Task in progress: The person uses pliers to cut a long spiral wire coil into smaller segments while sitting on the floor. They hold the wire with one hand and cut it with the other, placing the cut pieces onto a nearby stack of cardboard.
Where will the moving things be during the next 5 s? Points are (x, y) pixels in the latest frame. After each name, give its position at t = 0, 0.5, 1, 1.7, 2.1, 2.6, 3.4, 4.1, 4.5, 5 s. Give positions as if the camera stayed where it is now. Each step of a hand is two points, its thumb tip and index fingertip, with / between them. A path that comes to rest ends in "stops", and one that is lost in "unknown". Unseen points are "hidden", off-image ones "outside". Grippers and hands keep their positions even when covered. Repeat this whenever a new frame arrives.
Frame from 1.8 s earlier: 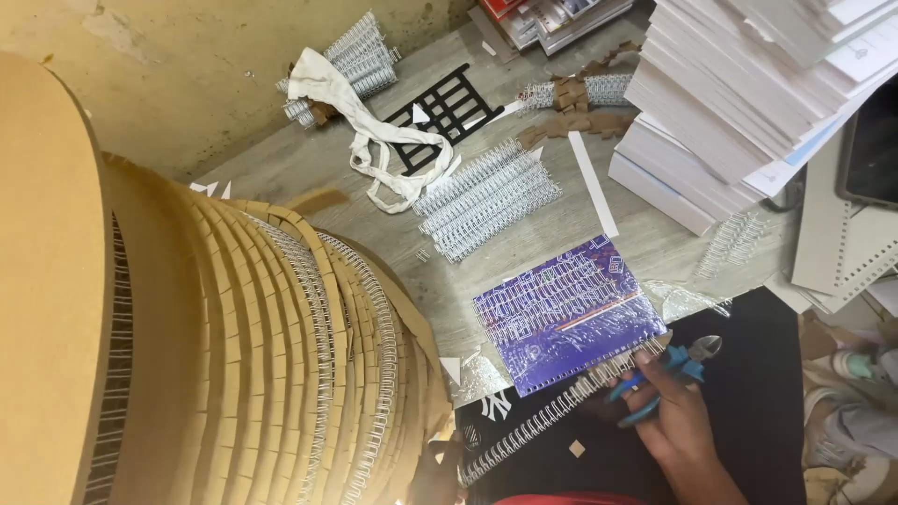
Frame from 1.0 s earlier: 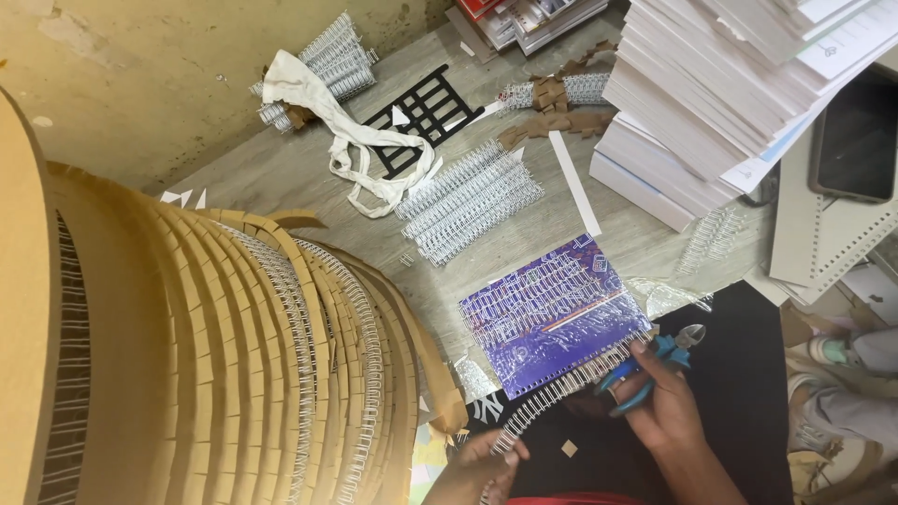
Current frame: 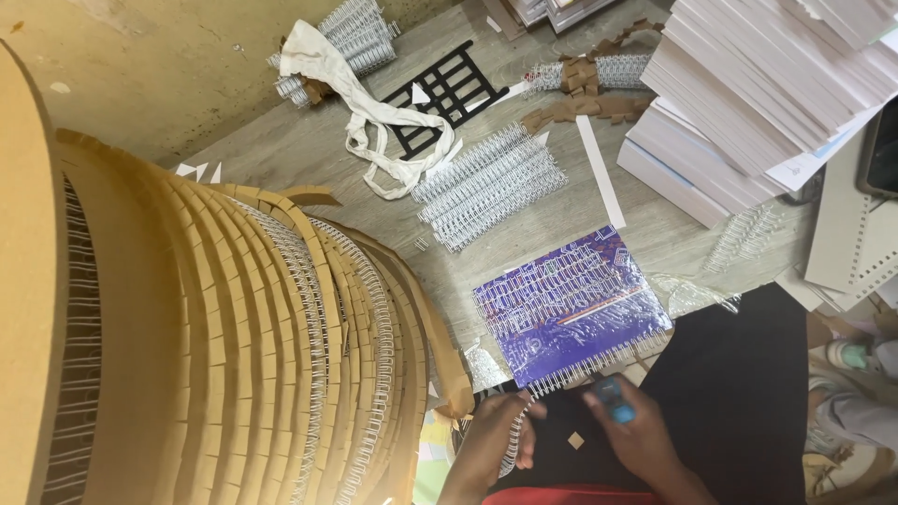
blue-handled cutting pliers: (612, 400) (562, 408) (560, 412) (668, 375) (690, 365) (679, 355) (641, 340) (686, 359) (695, 353) (634, 399)
long spiral wire coil: (550, 383) (555, 383) (523, 436) (523, 447) (524, 455) (530, 451) (506, 424) (577, 409) (566, 380) (564, 380)
short wire coil segment: hidden hidden (602, 364) (596, 366) (596, 369) (596, 364) (564, 313) stops
left hand: (524, 390)/(542, 417) (530, 383)/(543, 391) (543, 386)/(541, 411) (540, 403)/(541, 401) (540, 399)/(535, 408) (540, 384)/(541, 397) (514, 363)/(500, 332) (548, 478)/(550, 473) (520, 418)/(527, 429) (530, 390)/(506, 435)
right hand: (594, 396)/(595, 387) (569, 424)/(568, 413) (547, 413)/(561, 427) (633, 362)/(631, 359) (662, 341)/(663, 342) (653, 331)/(647, 338) (618, 335)/(601, 319) (642, 354)/(649, 350) (658, 339)/(675, 339) (609, 391)/(619, 387)

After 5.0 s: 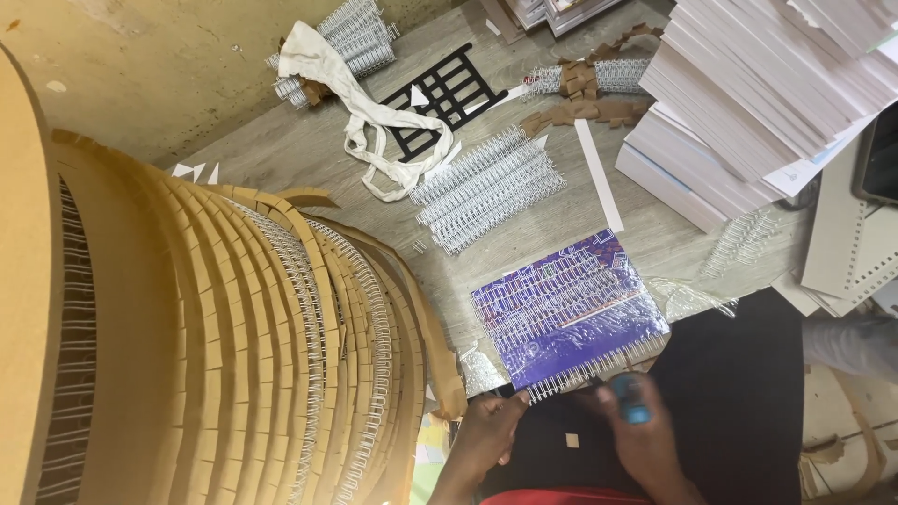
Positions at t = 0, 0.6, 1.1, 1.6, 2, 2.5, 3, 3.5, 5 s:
blue-handled cutting pliers: (630, 400) (561, 411) (556, 412) (558, 416) (684, 356) (686, 360) (617, 378) (694, 356) (631, 395)
long spiral wire coil: (561, 382) (551, 386) (546, 386) (520, 446) (522, 438) (502, 408) (536, 400) (568, 393) (546, 385)
short wire coil segment: hidden hidden hidden (592, 367) (592, 365) (586, 354) (563, 309) stops
left hand: (526, 392)/(502, 437) (525, 390)/(515, 451) (525, 385)/(539, 409) (545, 394)/(542, 409) (530, 380)/(530, 387) (528, 386)/(532, 366) (529, 381)/(547, 371) (531, 445)/(515, 463) (534, 394)/(544, 415)
right hand: (606, 392)/(616, 388) (572, 428)/(565, 416) (544, 419)/(553, 418) (543, 419)/(550, 429) (656, 334)/(651, 341) (663, 340)/(646, 338) (578, 387)/(571, 373) (651, 344)/(655, 348) (611, 391)/(619, 389)

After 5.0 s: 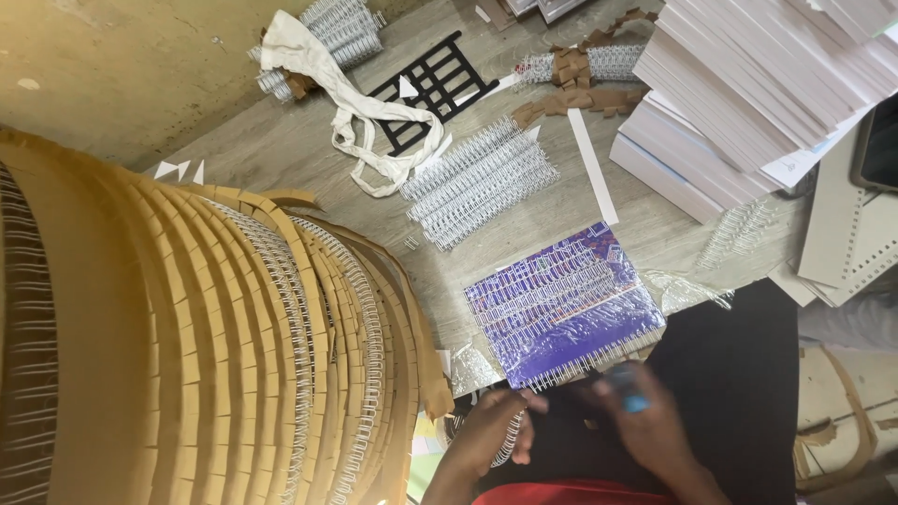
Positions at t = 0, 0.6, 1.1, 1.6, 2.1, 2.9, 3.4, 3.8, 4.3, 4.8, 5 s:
blue-handled cutting pliers: (627, 389) (553, 409) (554, 411) (686, 349) (661, 353) (659, 367) (697, 352) (689, 351) (581, 407) (553, 406) (549, 406)
long spiral wire coil: (542, 382) (539, 386) (510, 455) (526, 455) (494, 423) (572, 402) (553, 373) (557, 378) (546, 383) (542, 387) (522, 410)
short wire coil segment: hidden hidden (591, 361) (593, 367) (556, 328) (552, 318) stops
left hand: (530, 392)/(539, 412) (521, 385)/(513, 378) (545, 395)/(534, 407) (540, 388)/(538, 393) (511, 370)/(489, 331) (543, 438)/(545, 449) (513, 408)/(520, 419) (523, 391)/(507, 434) (524, 388)/(531, 435) (522, 390)/(521, 385) (528, 391)/(527, 397)
right hand: (608, 385)/(615, 383) (550, 414)/(556, 412) (545, 408)/(557, 426) (650, 330)/(656, 337) (637, 336)/(619, 317) (612, 367)/(615, 366) (655, 337)/(669, 334) (653, 335)/(663, 342) (582, 412)/(570, 387) (551, 415)/(557, 416) (536, 411)/(551, 420)

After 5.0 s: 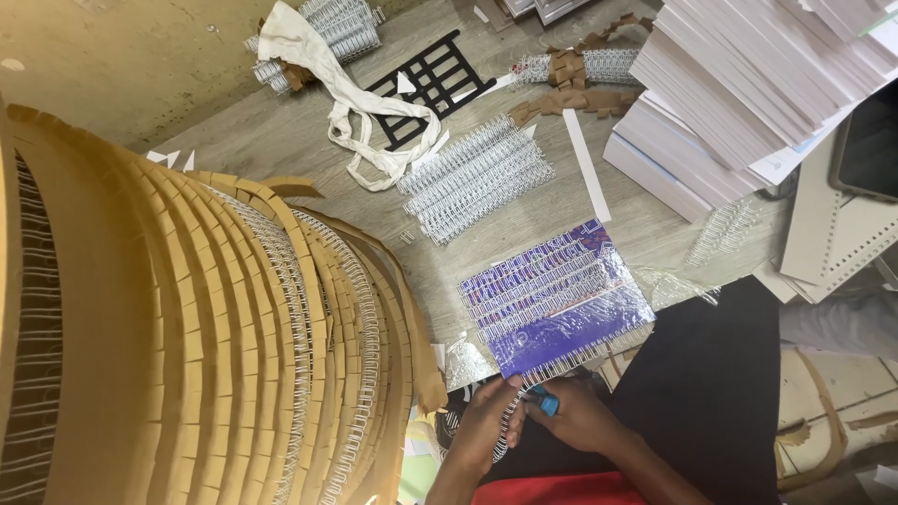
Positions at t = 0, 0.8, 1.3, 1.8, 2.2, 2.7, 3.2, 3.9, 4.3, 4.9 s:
blue-handled cutting pliers: (542, 400) (666, 348) (654, 343) (562, 399) (666, 345) (670, 337) (581, 392) (547, 401) (544, 403) (647, 359)
long spiral wire coil: (516, 403) (512, 444) (477, 387) (461, 454) (566, 400) (552, 371) (547, 371) (532, 381) (508, 445) (509, 444)
short wire coil segment: (581, 356) (581, 359) (558, 329) (549, 315) stops
left hand: (523, 383)/(521, 390) (525, 377)/(525, 390) (505, 365)/(500, 340) (540, 392)/(550, 368) (536, 456)/(532, 472) (508, 397)/(510, 420) (522, 380)/(513, 435) (518, 384)/(523, 383) (538, 386)/(520, 408) (530, 391)/(522, 398)
right hand: (529, 405)/(544, 414) (631, 328)/(636, 336) (627, 331)/(610, 318) (536, 413)/(534, 405) (627, 342)/(631, 342) (638, 330)/(648, 336) (570, 398)/(573, 381) (541, 408)/(546, 403) (533, 403)/(548, 416) (610, 348)/(613, 361)

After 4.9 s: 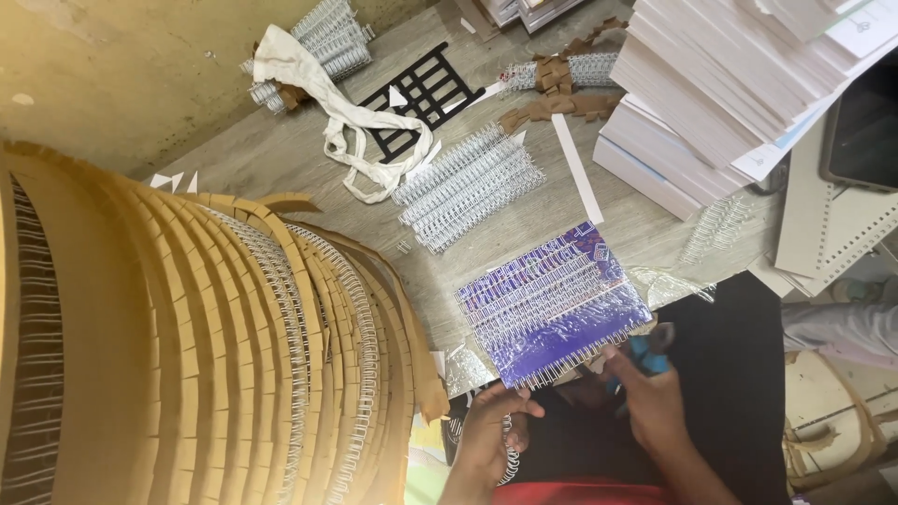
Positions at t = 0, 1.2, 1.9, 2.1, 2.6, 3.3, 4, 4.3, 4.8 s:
blue-handled cutting pliers: (644, 358) (643, 352) (575, 395) (641, 356) (665, 338) (623, 380) (549, 404) (547, 405) (573, 405)
long spiral wire coil: (509, 447) (480, 388) (542, 407) (555, 398) (544, 373) (533, 378) (527, 386) (520, 405) (507, 442)
short wire coil segment: (575, 361) (557, 334) (549, 324) stops
left hand: (528, 394)/(521, 401) (502, 366)/(505, 345) (562, 416)/(544, 383) (542, 447)/(536, 462) (508, 391)/(511, 418) (518, 386)/(525, 420) (516, 381)/(523, 392) (530, 387)/(525, 403) (528, 395)/(530, 399)
right hand: (607, 348)/(610, 361) (619, 336)/(603, 323) (546, 412)/(545, 404) (601, 357)/(605, 362) (629, 330)/(641, 338) (602, 373)/(606, 369) (544, 408)/(555, 412) (530, 406)/(552, 414) (549, 406)/(562, 406)

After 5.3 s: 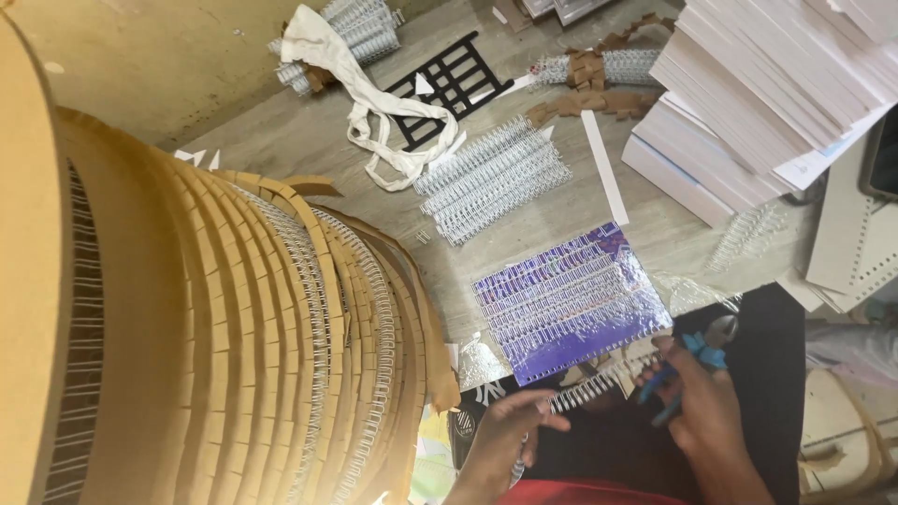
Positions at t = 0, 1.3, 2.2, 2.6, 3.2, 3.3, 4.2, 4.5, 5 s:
blue-handled cutting pliers: (696, 358) (641, 377) (683, 346) (686, 346) (561, 402) (556, 404) (580, 407) (662, 367) (662, 364)
long spiral wire coil: (521, 456) (568, 405) (562, 372) (564, 375) (545, 382) (542, 386) (514, 442) (509, 446) (508, 447)
short wire coil segment: (600, 383) (535, 254) stops
left hand: (546, 401)/(556, 395) (553, 448)/(545, 462) (528, 387)/(527, 421) (539, 385)/(524, 425) (532, 381)/(529, 377) (533, 380)/(529, 397) (543, 390)/(545, 396) (537, 396)/(535, 397) (532, 388)/(524, 394)
right hand: (660, 342)/(660, 347) (605, 381)/(603, 384) (647, 334)/(657, 350) (647, 335)/(657, 346) (571, 413)/(566, 405) (568, 416)/(565, 408) (561, 405)/(566, 406) (635, 344)/(633, 353) (643, 336)/(641, 341)

